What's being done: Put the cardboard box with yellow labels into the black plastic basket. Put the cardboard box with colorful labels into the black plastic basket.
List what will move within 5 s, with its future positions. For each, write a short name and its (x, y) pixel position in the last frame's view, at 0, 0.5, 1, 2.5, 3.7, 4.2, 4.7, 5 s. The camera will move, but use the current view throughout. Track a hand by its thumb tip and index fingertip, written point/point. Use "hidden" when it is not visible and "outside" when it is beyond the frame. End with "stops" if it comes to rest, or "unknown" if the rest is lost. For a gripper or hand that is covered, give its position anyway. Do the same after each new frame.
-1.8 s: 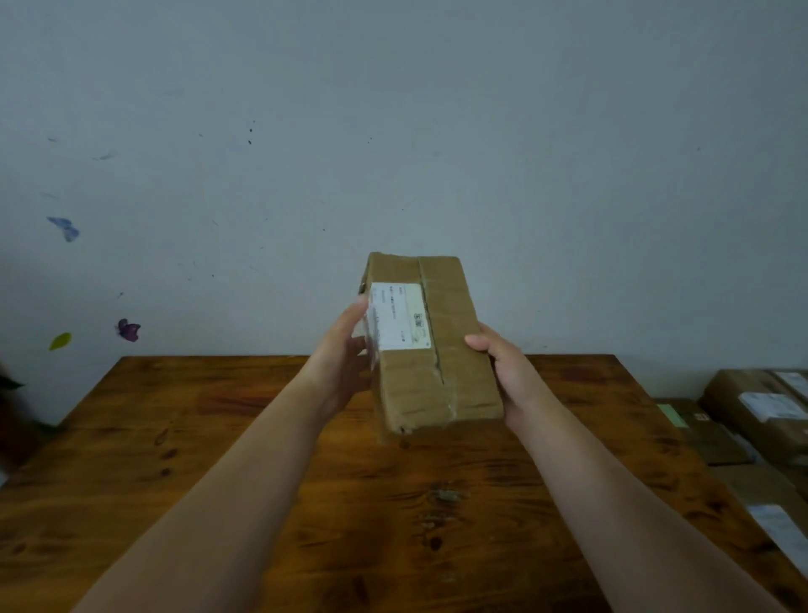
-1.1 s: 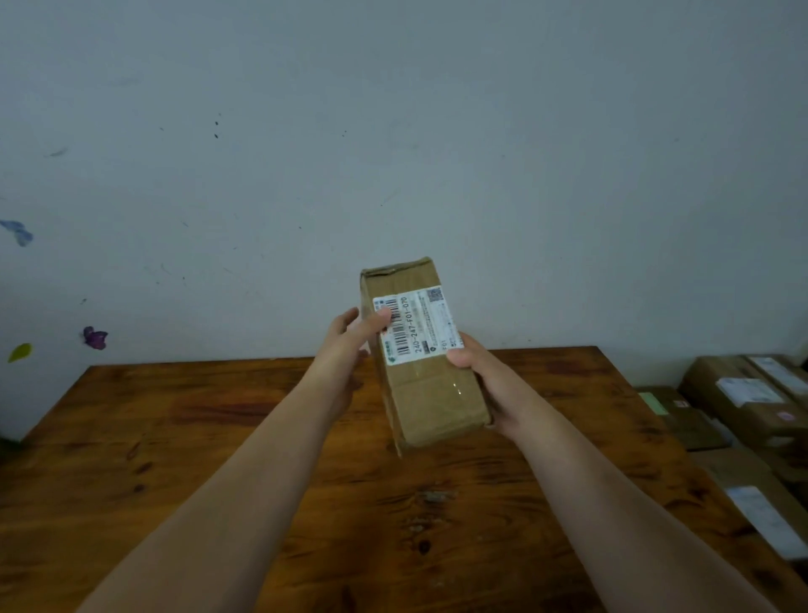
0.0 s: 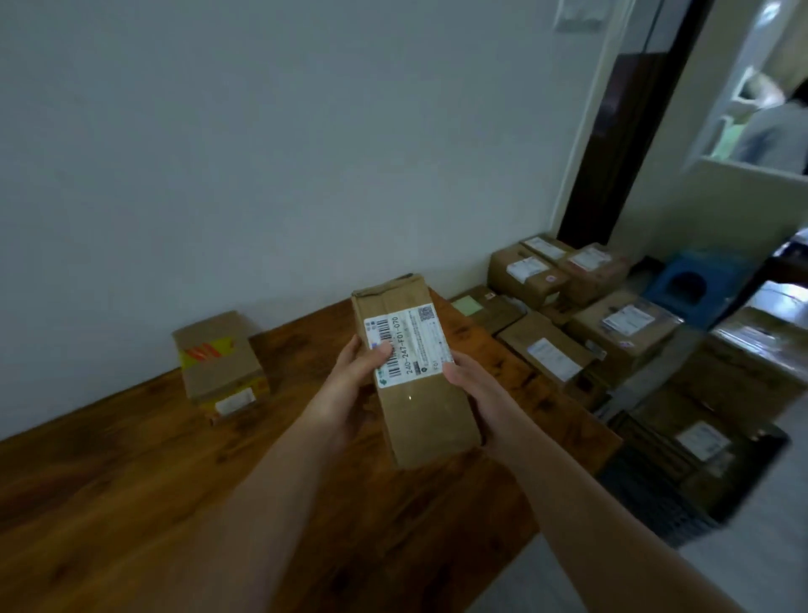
narrow cardboard box with clear tape and white label: (414, 370) (612, 358) (591, 304) (516, 349) stops
left hand: (398, 348)/(385, 335) (614, 335)/(556, 336) (577, 289)/(546, 298) (503, 341)/(498, 345) (516, 283)/(493, 291) (438, 331)/(413, 339) (223, 395)/(213, 401) (177, 389)/(166, 397)
right hand: (434, 371)/(428, 354) (634, 350)/(606, 346) (607, 299)/(595, 285) (529, 347)/(516, 342) (556, 288)/(545, 280) (496, 321)/(481, 313) (322, 370)/(318, 361) (270, 355)/(270, 349)

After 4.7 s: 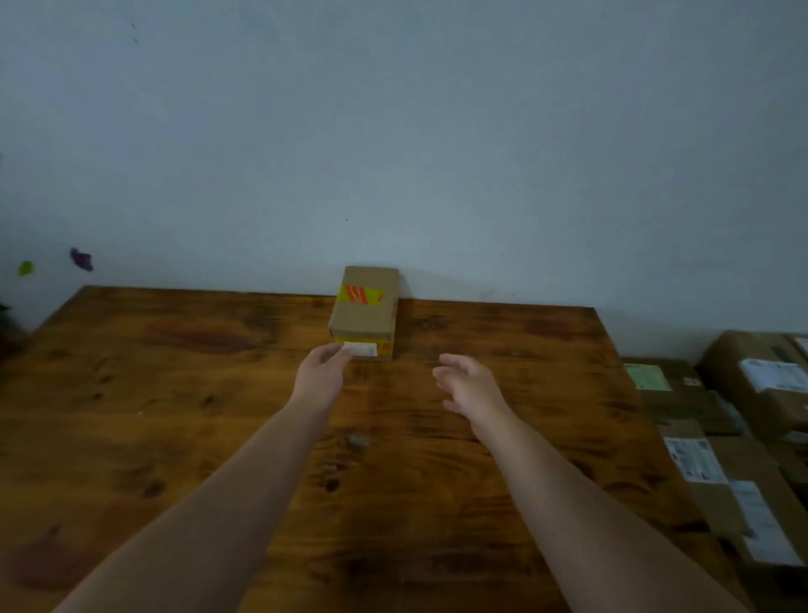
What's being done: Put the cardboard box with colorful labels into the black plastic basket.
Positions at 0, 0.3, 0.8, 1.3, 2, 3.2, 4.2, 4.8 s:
cardboard box with yellow and red tape: (366, 311) (366, 311) (368, 309) (356, 311) (281, 344) (297, 313) (314, 313) (343, 332)
left hand: (345, 343)/(339, 343) (323, 317)/(315, 318) (350, 308)/(346, 316) (333, 333)/(320, 327) (254, 352)/(258, 306) (249, 273)/(274, 279) (242, 270)/(264, 284) (260, 280)/(276, 307)
right hand: (437, 369)/(439, 356) (403, 326)/(408, 320) (384, 312)/(389, 310) (378, 306)/(381, 317) (266, 322)/(327, 287) (346, 301)/(336, 313) (386, 299)/(361, 317) (393, 344)/(398, 324)

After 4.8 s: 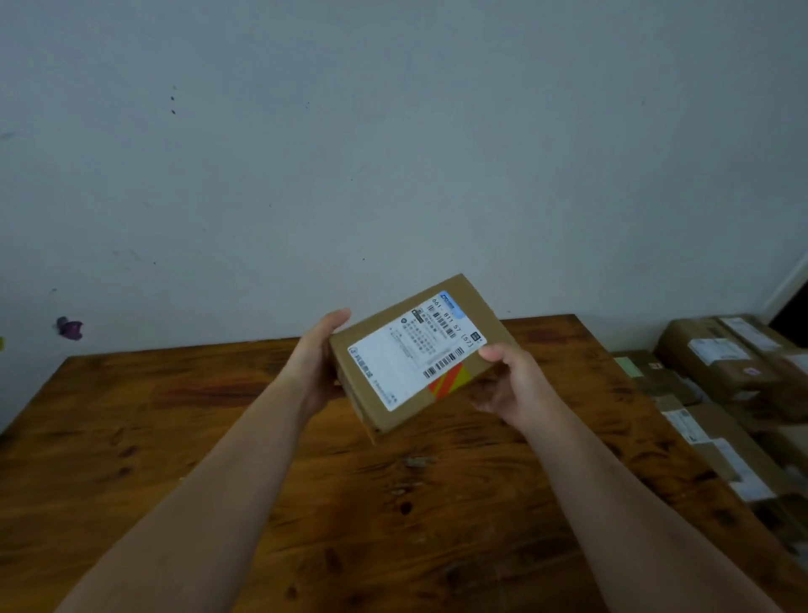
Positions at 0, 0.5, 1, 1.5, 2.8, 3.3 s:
cardboard box with yellow and red tape: (423, 354) (494, 366) (625, 402) outside (669, 352) (665, 357)
left hand: (353, 316)/(368, 339) (444, 379)/(459, 367) (617, 418)/(570, 376) outside (663, 351)/(647, 355) (660, 356)/(642, 359)
right hand: (474, 357)/(470, 340) (496, 383)/(514, 352) (645, 430)/(659, 369) outside (691, 349)/(681, 349) (686, 355)/(679, 356)

